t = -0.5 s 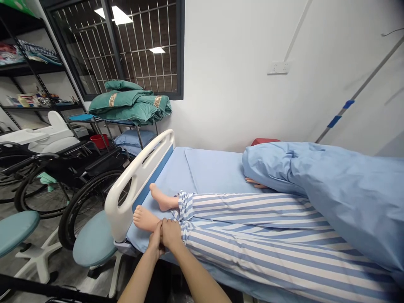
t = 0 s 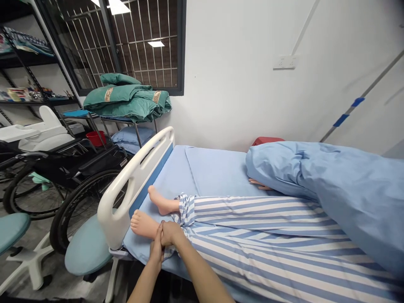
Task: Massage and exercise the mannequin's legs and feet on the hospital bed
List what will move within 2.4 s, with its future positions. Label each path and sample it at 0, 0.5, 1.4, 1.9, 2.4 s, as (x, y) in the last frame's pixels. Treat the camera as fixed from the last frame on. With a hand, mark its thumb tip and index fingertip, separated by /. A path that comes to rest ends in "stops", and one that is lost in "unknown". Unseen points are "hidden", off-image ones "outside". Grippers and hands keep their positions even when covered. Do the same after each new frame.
right hand: (163, 239)/(162, 227) (162, 239)/(162, 226) (161, 212)/(165, 202) stops

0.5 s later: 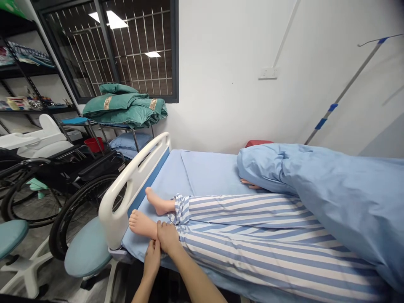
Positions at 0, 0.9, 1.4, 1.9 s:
left hand: (159, 240)/(160, 242) (152, 190)/(152, 189) (156, 192)/(155, 194) (153, 191)/(151, 191)
right hand: (159, 237)/(159, 225) (158, 212)/(162, 202) stops

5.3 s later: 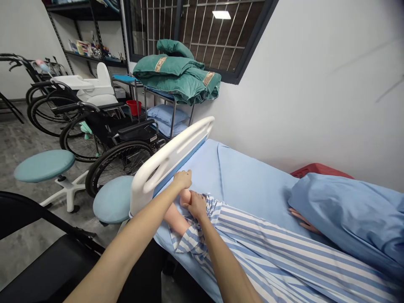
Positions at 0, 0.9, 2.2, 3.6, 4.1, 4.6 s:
left hand: (187, 180)/(188, 174) (168, 195)/(165, 195) (173, 195)/(168, 194) (174, 198)/(171, 200) (173, 191)/(169, 192) unknown
right hand: (184, 203)/(188, 194) (172, 235)/(178, 215) (172, 230)/(178, 214) (172, 230)/(178, 212) (173, 229)/(178, 214) (172, 232)/(177, 216)

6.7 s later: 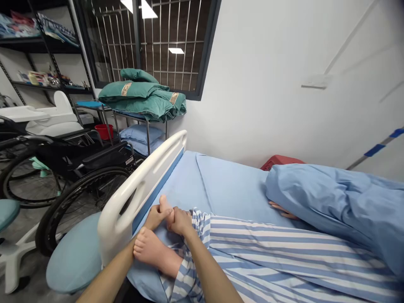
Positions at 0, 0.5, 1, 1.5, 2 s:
left hand: (167, 210)/(167, 214) (172, 212)/(165, 216) (171, 209)/(168, 207) (170, 209)/(166, 216) (170, 209)/(168, 206)

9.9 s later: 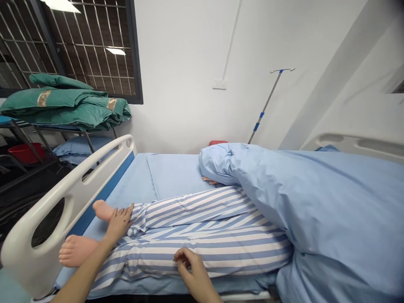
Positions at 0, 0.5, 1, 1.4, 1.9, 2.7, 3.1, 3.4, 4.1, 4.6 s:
left hand: (132, 219)/(134, 205) (128, 221)/(123, 203) (126, 209)/(126, 208) (140, 198)/(140, 204) (141, 201)/(141, 207) (151, 194)/(152, 201) (157, 186)/(158, 192) (160, 189)/(162, 195) (171, 185)/(172, 190) (172, 187)/(172, 194)
right hand: (180, 262)/(173, 261) (136, 216)/(132, 215) (134, 199)/(136, 207) (142, 191)/(143, 200) (145, 193)/(145, 201) (151, 191)/(152, 195) (162, 186)/(161, 194) (164, 185)/(162, 192) (175, 183)/(175, 190) (175, 184)/(174, 191)

